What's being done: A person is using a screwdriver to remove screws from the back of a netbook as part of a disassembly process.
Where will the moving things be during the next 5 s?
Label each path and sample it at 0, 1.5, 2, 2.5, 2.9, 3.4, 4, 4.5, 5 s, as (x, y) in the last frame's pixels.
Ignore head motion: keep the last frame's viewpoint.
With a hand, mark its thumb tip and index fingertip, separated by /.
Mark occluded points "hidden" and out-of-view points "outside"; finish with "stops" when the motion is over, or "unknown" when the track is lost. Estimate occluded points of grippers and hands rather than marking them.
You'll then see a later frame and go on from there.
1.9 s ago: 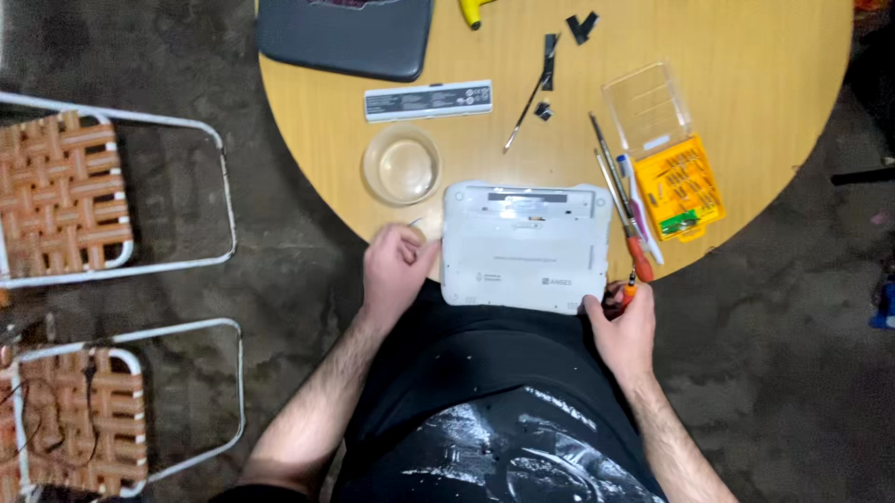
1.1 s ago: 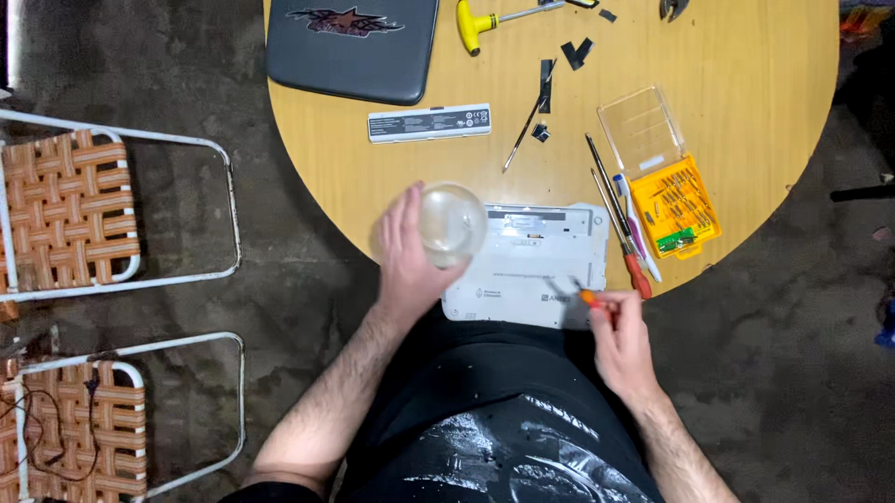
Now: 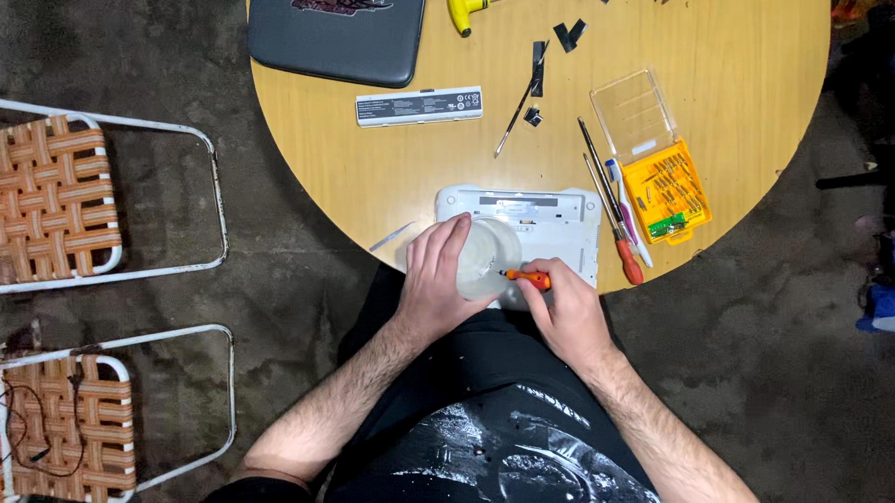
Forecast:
clear plastic cup: (481, 256) (392, 178) (384, 162) stops
orange and red precision screwdriver: (526, 277) (593, 261) (575, 273) (618, 286) (612, 291) (585, 303) (598, 301) (573, 306) (582, 309)
white netbook: (517, 249) (517, 249) (517, 249) (519, 248) (510, 247) (505, 243) (509, 243) (507, 235) (505, 229)
left hand: (500, 284)/(466, 217) (420, 211)/(354, 137) (418, 203)/(340, 133) (491, 313)/(498, 262) (476, 311)/(499, 253) (510, 298)/(519, 260) (515, 295)/(526, 265) (513, 303)/(528, 252) (513, 297)/(528, 248)
right hand: (520, 281)/(526, 270) (613, 264)/(610, 253) (595, 275)/(590, 264) (639, 294)/(636, 284) (625, 299)/(624, 288) (597, 307)/(591, 297) (614, 306)/(606, 297) (583, 308)/(577, 298) (595, 313)/(590, 303)

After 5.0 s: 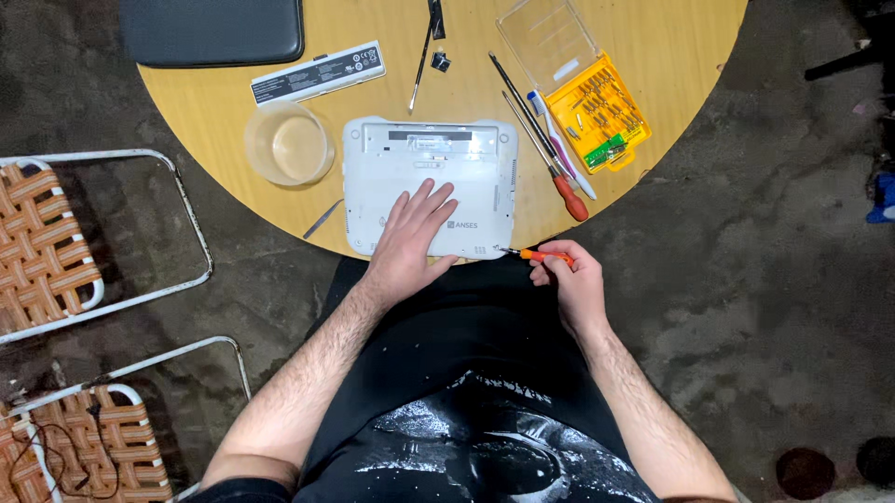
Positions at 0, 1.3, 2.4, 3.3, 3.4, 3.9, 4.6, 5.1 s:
left hand: (456, 257)/(457, 203) (474, 260)/(483, 220) (466, 260)/(471, 217) (491, 246)/(495, 227) stops
right hand: (548, 257)/(542, 248) (536, 268)/(535, 264) (537, 272)/(529, 268) (546, 257)/(546, 246) stops

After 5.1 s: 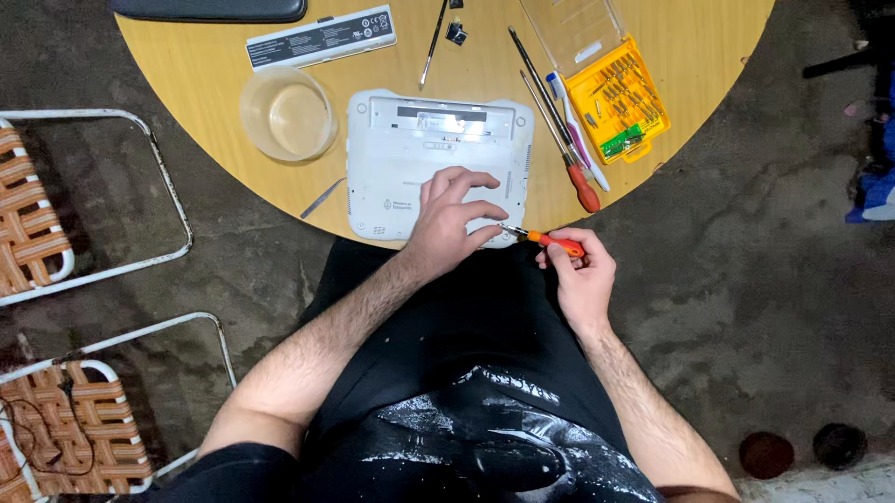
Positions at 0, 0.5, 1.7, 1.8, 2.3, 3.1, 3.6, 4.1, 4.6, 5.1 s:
orange and red precision screwdriver: (543, 239) (545, 238) (540, 250) (540, 250) (534, 251) (540, 256) (529, 249) (524, 243) (511, 256) (516, 248)
left hand: (501, 228)/(501, 218) (498, 224)/(497, 220) (299, 129)/(294, 123) (309, 132)/(313, 128) (497, 246)/(498, 237) (493, 248)/(495, 237) (491, 247)/(492, 235) (503, 247)/(499, 231) (510, 242)/(507, 239) (519, 249)/(511, 231)
right hand: (552, 245)/(553, 233) (555, 245)/(555, 234) (550, 256)/(545, 250) (549, 257)/(544, 251) (546, 260)/(539, 256) (539, 256)/(545, 251) (523, 250)/(529, 246) (515, 240)/(527, 241) (503, 256)/(498, 243) (514, 247)/(519, 236)

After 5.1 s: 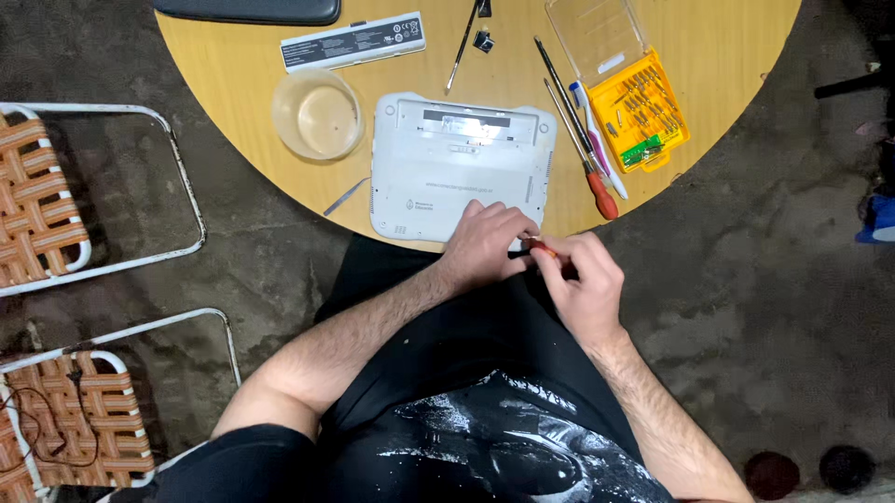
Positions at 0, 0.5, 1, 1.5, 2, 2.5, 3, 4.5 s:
right hand: (536, 250)/(542, 239) (530, 253)/(551, 246) (541, 249)/(536, 245) (533, 253)/(548, 245) (532, 246)/(551, 238) (531, 255)/(542, 249) (535, 249)/(560, 245) (536, 250)/(542, 240)

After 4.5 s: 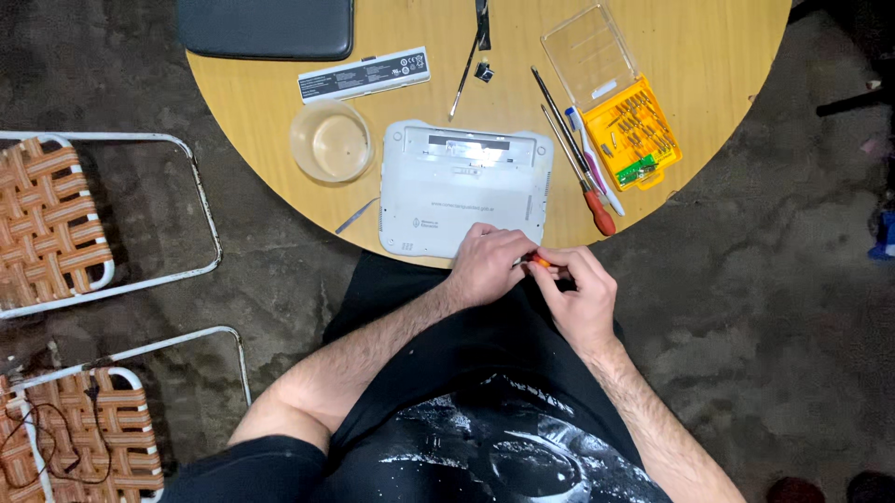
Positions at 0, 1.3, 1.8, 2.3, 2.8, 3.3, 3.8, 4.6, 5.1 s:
clear plastic cup: (331, 141) (415, 210) (449, 222) (454, 225) (429, 213) (311, 139) stops
orange and red precision screwdriver: (536, 258) (489, 227) (492, 236) (493, 234) (504, 231) (488, 221) (467, 240) (556, 274) (536, 269)
left hand: (531, 264)/(532, 255) (434, 237)/(380, 169) (462, 256)/(415, 181) (467, 258)/(422, 182) (448, 252)/(389, 173) (352, 174)/(256, 121) (352, 204)/(293, 180) (469, 272)/(469, 262) (480, 276)/(479, 267)
right hand: (533, 264)/(539, 254) (499, 233)/(516, 217) (498, 244)/(511, 230) (498, 240)/(509, 229) (525, 236)/(543, 218) (515, 220)/(518, 201) (488, 243)/(484, 225) (568, 290)/(580, 273) (549, 286)/(556, 269)

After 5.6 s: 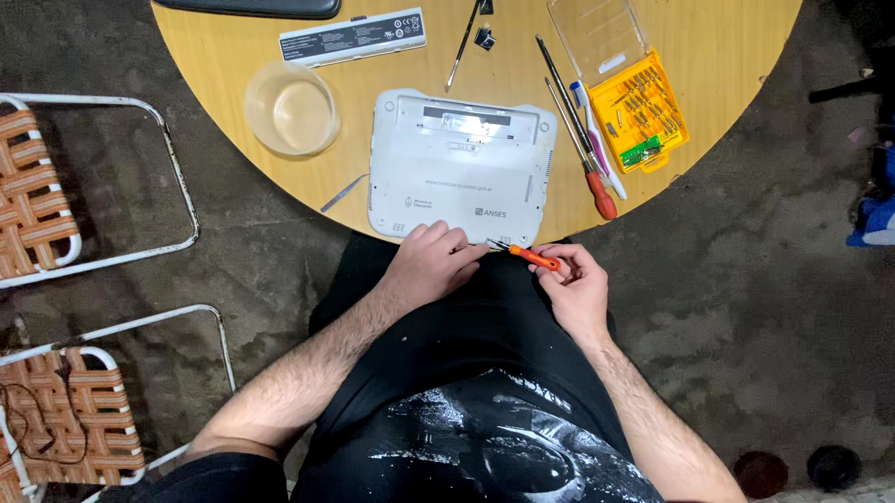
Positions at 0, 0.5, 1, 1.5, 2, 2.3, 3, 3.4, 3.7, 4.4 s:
orange and red precision screwdriver: (526, 254) (526, 255) (536, 252) (537, 256) (515, 253) (503, 255) (494, 257) (502, 255) (504, 257) (496, 252)
left hand: (480, 260)/(482, 249) (494, 241)/(483, 242) (489, 237)/(475, 243) (472, 248)/(467, 234) (479, 247)/(473, 229) (480, 246)/(475, 231) (489, 249)/(491, 250) stops
right hand: (539, 270)/(546, 254) (538, 269)/(545, 255) (550, 269)/(558, 254) (553, 264)/(558, 251) (512, 260)/(514, 245) (496, 259)/(495, 245) (481, 264)/(494, 250) (489, 262)/(492, 245) (486, 258)/(499, 246) (486, 258)/(501, 247)

